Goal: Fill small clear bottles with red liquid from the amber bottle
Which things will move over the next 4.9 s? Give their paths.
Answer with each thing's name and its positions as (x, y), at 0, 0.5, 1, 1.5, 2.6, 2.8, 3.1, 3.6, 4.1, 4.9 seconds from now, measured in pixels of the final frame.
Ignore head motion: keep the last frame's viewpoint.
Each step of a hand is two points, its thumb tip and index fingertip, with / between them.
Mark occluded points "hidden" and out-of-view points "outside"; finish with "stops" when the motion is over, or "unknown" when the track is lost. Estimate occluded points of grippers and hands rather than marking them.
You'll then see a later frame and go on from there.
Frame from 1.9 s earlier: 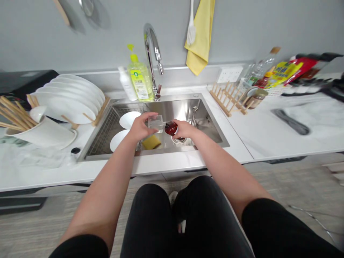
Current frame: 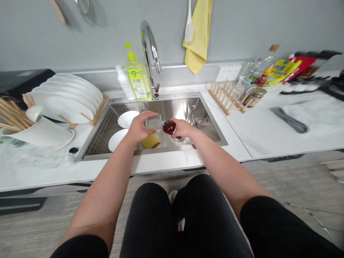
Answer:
small clear square bottle: (154, 123) (154, 123) (154, 123) (154, 121) (156, 115) (157, 114) (158, 113) (159, 111) (161, 110) (163, 109)
left hand: (157, 130)/(158, 116) (158, 130)/(159, 116) (158, 129)/(160, 115) (157, 128)/(161, 113) (158, 123)/(162, 107) (159, 123)/(162, 106) (160, 121)/(163, 105) (160, 120)/(166, 104) (161, 119)/(167, 103) (160, 116)/(170, 101)

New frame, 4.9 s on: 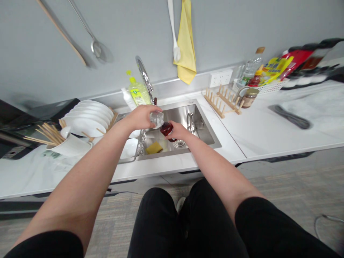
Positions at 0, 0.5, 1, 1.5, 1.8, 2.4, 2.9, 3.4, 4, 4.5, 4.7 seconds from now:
small clear square bottle: (157, 119) (159, 118) (160, 116) (161, 116) (162, 115) (163, 114) stops
left hand: (155, 126)/(162, 112) (155, 124)/(165, 111) (156, 122)/(166, 109) (157, 121)/(167, 108) (158, 121)/(168, 108) (158, 120)/(168, 108) (158, 119)/(170, 108) stops

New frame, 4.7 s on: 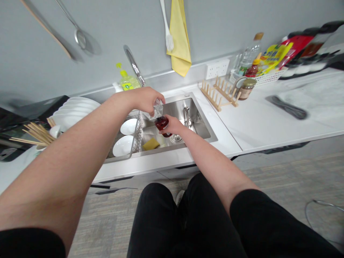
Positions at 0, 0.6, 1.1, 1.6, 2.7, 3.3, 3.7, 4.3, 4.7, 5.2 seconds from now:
small clear square bottle: (158, 108) (158, 108) (157, 109) (147, 114) (139, 158) (145, 161) stops
amber bottle: (162, 125) (162, 125) (162, 125) (162, 124) (176, 145) (176, 152) stops
white pump cap with tube: hidden hidden hidden hidden (62, 178) (62, 178) (62, 178) (70, 172) (73, 168) (64, 177)
left hand: (152, 115)/(165, 104) (154, 114)/(164, 104) (153, 113)/(161, 104) (150, 121)/(152, 105) (141, 165)/(135, 149) (146, 171)/(141, 150) (144, 173)/(138, 149) (78, 165)/(65, 167) (85, 166)/(73, 167) (73, 174)/(62, 176)
right hand: (160, 133)/(160, 120) (160, 133)/(160, 121) (160, 133)/(160, 120) (159, 133)/(160, 121) (171, 154)/(175, 132) (171, 162)/(175, 138) (171, 163)/(174, 140) (172, 162)/(175, 139) (172, 162)/(175, 139) (172, 165)/(177, 135)

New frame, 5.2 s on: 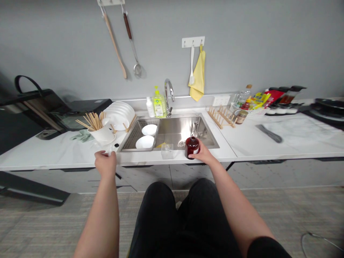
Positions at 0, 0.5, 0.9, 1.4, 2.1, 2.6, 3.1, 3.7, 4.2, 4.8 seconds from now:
small clear square bottle: (167, 152) (167, 152) (166, 153) (165, 153) (166, 155) (166, 155) (166, 155) (165, 156) (165, 155) (158, 156)
white pump cap with tube: (108, 153) (141, 148) (153, 141) (162, 144) (166, 149) (166, 149) (166, 151) (167, 153) (164, 149) (150, 149)
left hand: (113, 153)/(106, 152) (144, 150)/(140, 146) (157, 144)/(153, 140) (160, 147)/(163, 144) (165, 152)/(169, 148) (165, 152)/(166, 146) (169, 148)/(164, 147) (163, 152)/(167, 150) (165, 153)/(171, 145) (158, 155)/(151, 147)
right hand: (188, 155)/(192, 137) (172, 167)/(172, 153) (162, 157)/(169, 140) (162, 159)/(167, 145) (161, 161)/(166, 147) (161, 161)/(166, 147) (161, 161)/(167, 147) (161, 161)/(167, 148) (161, 161)/(166, 147) (160, 164)/(164, 147)

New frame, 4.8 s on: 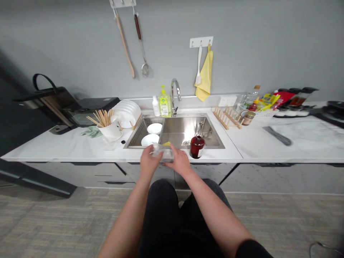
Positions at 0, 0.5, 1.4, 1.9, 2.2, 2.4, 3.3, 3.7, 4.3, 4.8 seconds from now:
small clear square bottle: (163, 154) (98, 152) (103, 150) stops
amber bottle: (197, 146) (197, 146) (197, 146) (197, 146) (197, 146) (197, 146) (197, 146) (199, 147) (197, 147) (189, 146)
white pump cap with tube: (155, 147) (91, 149) (97, 146) stops
black screw cap: (123, 142) (123, 142) (123, 142) (124, 141) (125, 141) (126, 141) (198, 133) (200, 135) (197, 136) (189, 138)
left hand: (163, 153)/(156, 145) (106, 151)/(90, 150) (106, 149)/(88, 147) (127, 144)/(124, 136) (126, 144)/(125, 139) (126, 144)/(125, 140) (198, 133)/(197, 132) (201, 137)/(199, 138) (198, 138)/(197, 139) (192, 138)/(192, 136)
right hand: (165, 162)/(169, 145) (165, 162)/(168, 146) (165, 162)/(167, 148) (165, 163)/(167, 149) (165, 163)/(166, 149) (171, 163)/(170, 152) (193, 154)/(195, 139) (193, 154)/(195, 139) (190, 154)/(192, 141) (183, 154)/(186, 140)

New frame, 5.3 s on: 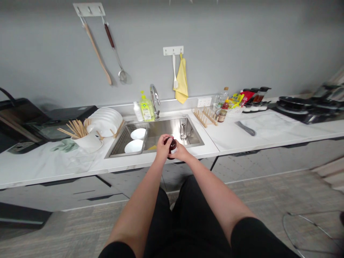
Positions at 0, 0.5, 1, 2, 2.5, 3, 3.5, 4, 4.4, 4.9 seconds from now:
amber bottle: (172, 147) (172, 147) (171, 147) (93, 159) (91, 158) (90, 158) (90, 158) (93, 157) (132, 148) (166, 148)
black screw cap: (171, 138) (170, 140) (169, 140) (82, 154) (82, 152) (81, 150) (81, 150) (105, 145) (125, 141) (164, 141)
left hand: (170, 137)/(170, 137) (168, 138)/(168, 137) (171, 139)/(170, 139) (99, 154)/(83, 153) (107, 147)/(94, 143) (146, 146)/(140, 155) (122, 146)/(120, 146) (98, 154)/(83, 146) (136, 148)/(124, 134) (169, 151)/(164, 136)
right hand: (167, 156)/(169, 141) (168, 155)/(168, 142) (168, 155)/(168, 143) (168, 155)/(167, 143) (168, 153)/(168, 144) (172, 149)/(179, 150) (170, 150)/(178, 151) (170, 150)/(178, 151) (169, 150)/(176, 151) (165, 160)/(165, 144)

